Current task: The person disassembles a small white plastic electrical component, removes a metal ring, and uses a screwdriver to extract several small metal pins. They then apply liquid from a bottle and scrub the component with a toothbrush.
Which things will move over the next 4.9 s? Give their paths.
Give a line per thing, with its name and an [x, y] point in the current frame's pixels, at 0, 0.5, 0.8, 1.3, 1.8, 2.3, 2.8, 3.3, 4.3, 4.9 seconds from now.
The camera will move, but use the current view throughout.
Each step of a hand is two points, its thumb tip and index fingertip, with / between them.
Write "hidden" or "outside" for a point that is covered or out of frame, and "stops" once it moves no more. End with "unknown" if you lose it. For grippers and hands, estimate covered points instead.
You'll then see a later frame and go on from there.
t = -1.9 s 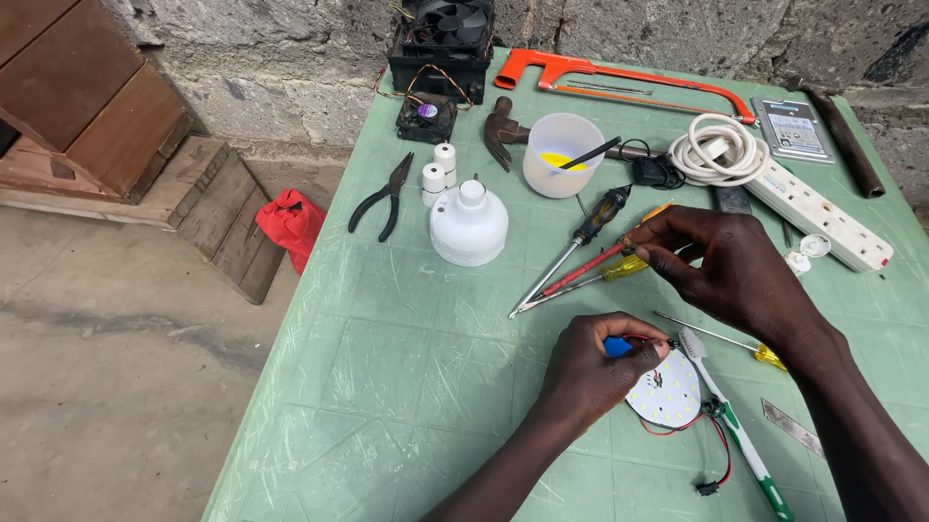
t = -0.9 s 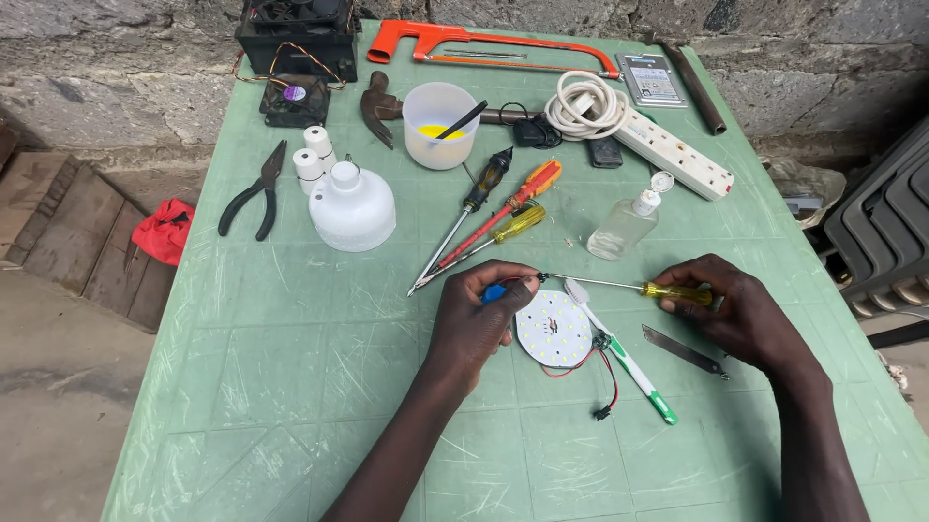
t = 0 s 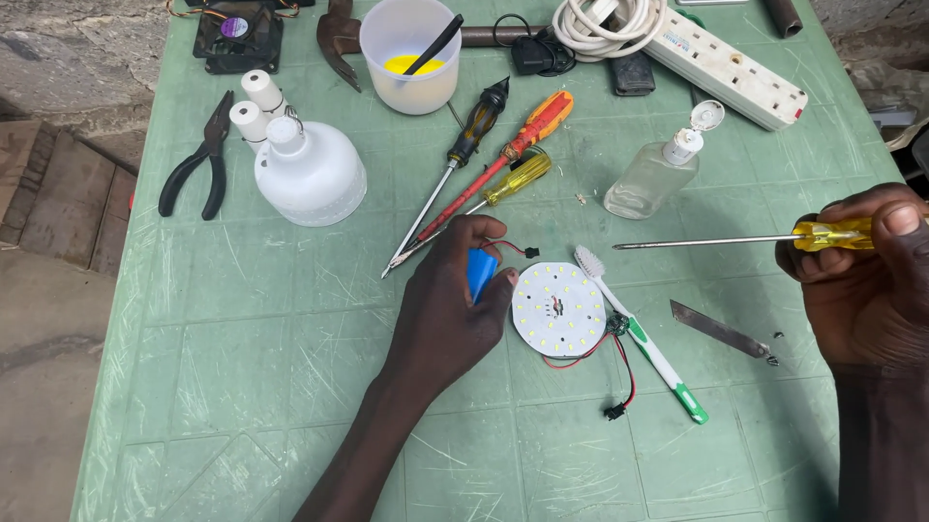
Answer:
blue battery pack: [480, 271] [474, 252] [474, 259] [441, 243] [450, 289] stops
long yellow-handled screwdriver: [787, 238] [787, 251] [718, 255] [662, 287] [706, 322] stops
round white LED board with wires: [557, 309] [557, 309] [557, 309] [557, 309] [557, 309] [557, 309] [542, 290] [539, 267] [237, 322] [255, 329]
left hand: [511, 279]/[501, 239] [486, 267]/[483, 211] [506, 277]/[485, 219] [523, 275]/[479, 217] [426, 222]/[426, 232] [496, 265]/[486, 248] [541, 339]/[538, 245] [544, 330]/[534, 243] [232, 414]/[157, 345] [231, 349]/[181, 292]
right hand: [885, 211]/[840, 229] [835, 216]/[829, 209] [764, 204]/[772, 222] [678, 273]/[690, 248] [837, 183]/[821, 211] [824, 180]/[814, 215] [626, 339]/[632, 308] [618, 317]/[631, 299] [323, 274]/[318, 267] [532, 285]/[524, 253]

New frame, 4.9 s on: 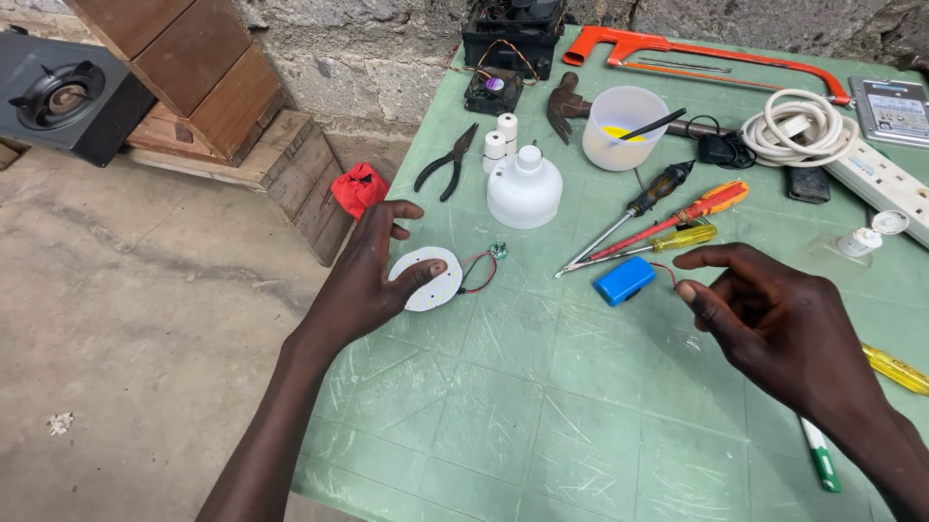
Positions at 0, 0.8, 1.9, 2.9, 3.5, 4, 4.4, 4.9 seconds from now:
round white LED board with wires: [425, 278] [439, 263] stops
lamp holder body with black and metal core: [493, 152] [663, 208] [752, 281] [773, 264] [757, 270] [744, 274] stops
white lamp holder cap with small hole: [495, 144] [684, 217] [778, 283] [807, 268] [786, 281] [773, 279] stops
white plastic lamp holder ring: [492, 164] [650, 200] [744, 278] hidden hidden hidden hidden hidden
left hand: [444, 266]/[421, 222] [635, 224]/[654, 185] [736, 240]/[721, 297] [801, 273]/[820, 227] [774, 252]/[748, 297] [726, 242]/[724, 283] stops
right hand: [683, 293]/[679, 269] [892, 345]/[865, 324] [747, 308]/[780, 304] [799, 282]/[778, 250] [787, 286]/[760, 266] [789, 316]/[794, 229] [757, 297]/[766, 256] [789, 288]/[764, 269]

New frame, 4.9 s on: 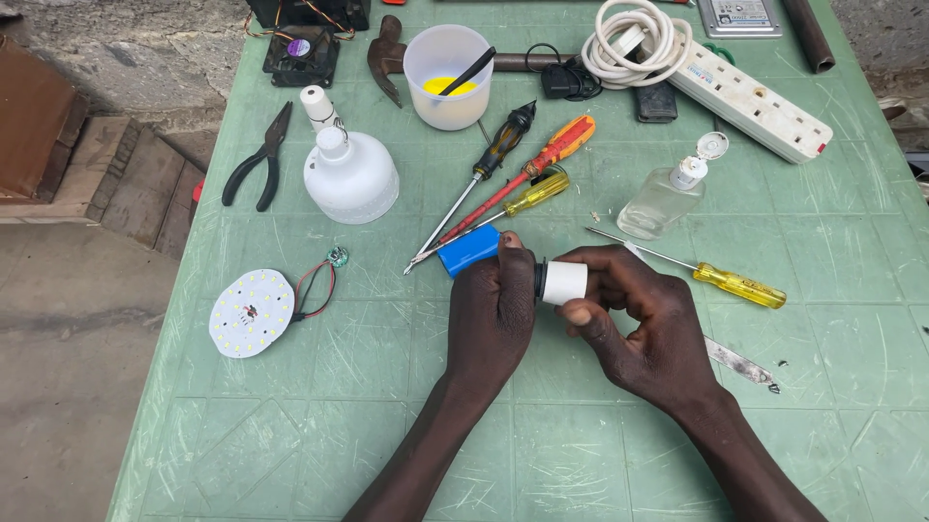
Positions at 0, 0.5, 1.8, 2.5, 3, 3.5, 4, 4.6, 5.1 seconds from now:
long yellow-handled screwdriver: [690, 268] [690, 268] [690, 268] [690, 268] [690, 268] [690, 268] [690, 268] [686, 261] [801, 299]
lamp holder body with black and metal core: [539, 281] [533, 272] [460, 249] [568, 269] [567, 246] [607, 291] [573, 255] stops
white lamp holder cap with small hole: [565, 283] [608, 267] [484, 260] stops
white plastic lamp holder ring: hidden hidden [494, 322] hidden hidden [459, 298] stops
left hand: [516, 244]/[522, 290] [509, 229]/[528, 291] [444, 201]/[456, 265] [539, 245]/[559, 248] [571, 263]/[565, 218] [627, 303]/[622, 278] [567, 267]/[583, 233] [555, 264]/[571, 227] [554, 256]/[584, 234]
right hand: [568, 308]/[557, 272] [588, 289]/[630, 279] [504, 343]/[489, 304] [567, 297]/[582, 255] [574, 280]/[602, 215] [852, 147]/[870, 145] [719, 255]/[726, 244] [712, 277]/[727, 258] outside/[888, 295]

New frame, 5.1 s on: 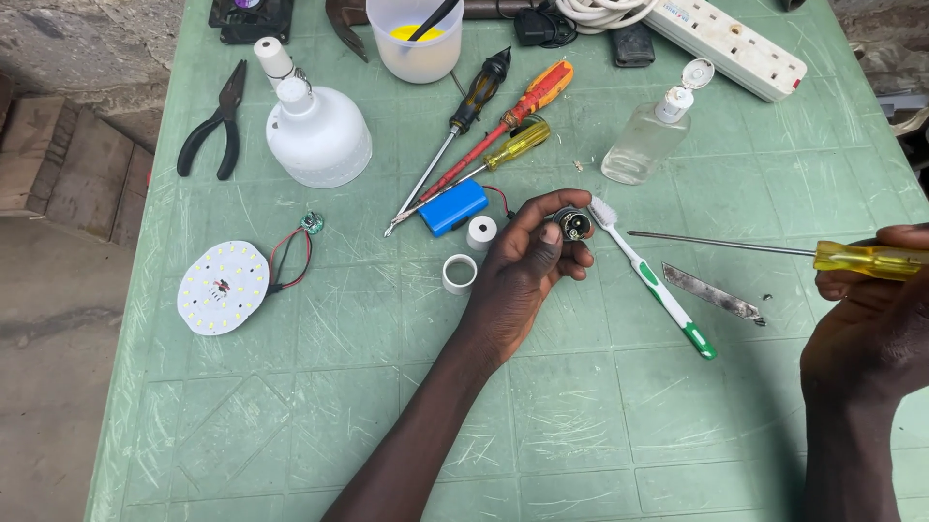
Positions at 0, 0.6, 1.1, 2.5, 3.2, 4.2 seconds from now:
long yellow-handled screwdriver: [807, 252] [765, 262] [762, 265] [729, 243] [720, 242] [735, 240]
lamp holder body with black and metal core: [573, 225] [580, 230] [579, 230] [548, 204] stops
left hand: [559, 225]/[585, 201] [573, 229]/[593, 204] [572, 234]/[587, 205] [542, 204]/[557, 180] [539, 198]/[553, 170] [538, 200]/[549, 170]
right hand: outside/[883, 244] [873, 322]/[838, 275] [860, 327]/[828, 278] [756, 296]/[711, 290] [755, 276]/[756, 209] [753, 289]/[810, 255]

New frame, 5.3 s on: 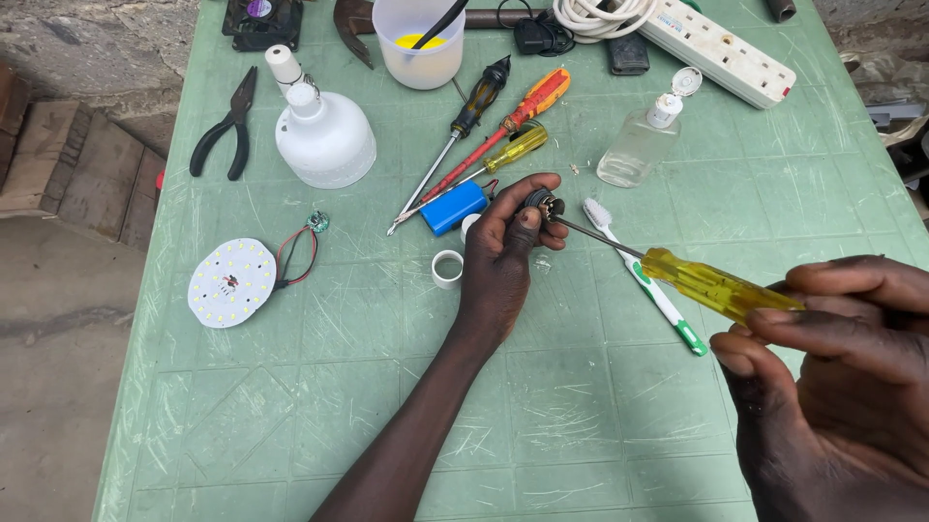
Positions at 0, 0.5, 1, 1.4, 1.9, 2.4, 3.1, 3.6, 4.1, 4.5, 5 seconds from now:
long yellow-handled screwdriver: [653, 262] [661, 260] [688, 271] [743, 308] [747, 312] [771, 323] [727, 321] [733, 329] [687, 366] [706, 349] [704, 342]
lamp holder body with black and metal core: [543, 204] [546, 207] [550, 205] [563, 212] [580, 220] [594, 229] [585, 223] [586, 226] [601, 236] [589, 228] [587, 228]
left hand: [537, 206]/[554, 178] [539, 207]/[556, 179] [543, 209]/[566, 181] [533, 246]/[598, 222] [551, 236]/[606, 195] [587, 223]/[611, 202] [580, 222]/[594, 196] [580, 226]/[591, 200] [597, 235]/[612, 211] [584, 228]/[595, 202] [582, 228]/[594, 203]
right hand: [730, 332]/[768, 324] [735, 314]/[780, 322] [771, 319]/[815, 324] [816, 363]/[883, 353] [826, 365]/[892, 351] [876, 401]/outside [815, 393]/[895, 399] [805, 410]/[791, 355] [725, 367]/[687, 387] [714, 370]/[716, 339] [754, 365]/[736, 326]

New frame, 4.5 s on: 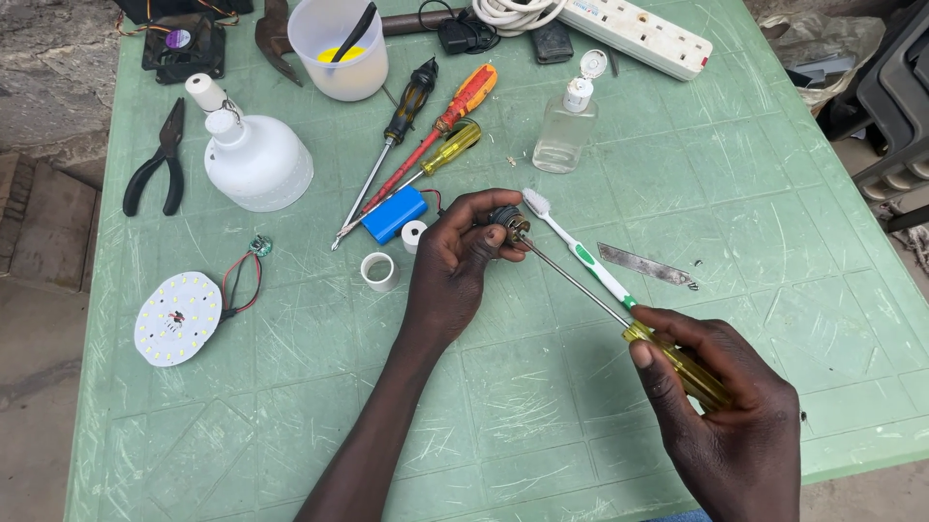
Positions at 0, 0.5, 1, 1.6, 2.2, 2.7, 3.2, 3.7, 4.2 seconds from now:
long yellow-handled screwdriver: [629, 328] [626, 322] [626, 313] [620, 321] [619, 327] [639, 335] [653, 328] [656, 331] [645, 308]
lamp holder body with black and metal core: [511, 223] [508, 223] [506, 226] [509, 228] [509, 229] [510, 233] [489, 212] [506, 230] [510, 230]
left hand: [504, 225]/[515, 197] [500, 225]/[514, 198] [500, 227]/[511, 202] [502, 229]/[516, 204] [503, 228]/[515, 202] [476, 257]/[533, 226] [476, 210]/[494, 184] [489, 218]/[524, 212] [492, 217]/[528, 211]
right hand: [637, 348]/[637, 317] [669, 339]/[655, 302] [650, 349]/[683, 337] [620, 342]/[633, 339] [615, 348]/[634, 330] [640, 355]/[657, 341] [658, 346]/[674, 336] [669, 352]/[714, 350] [671, 322]/[713, 324]

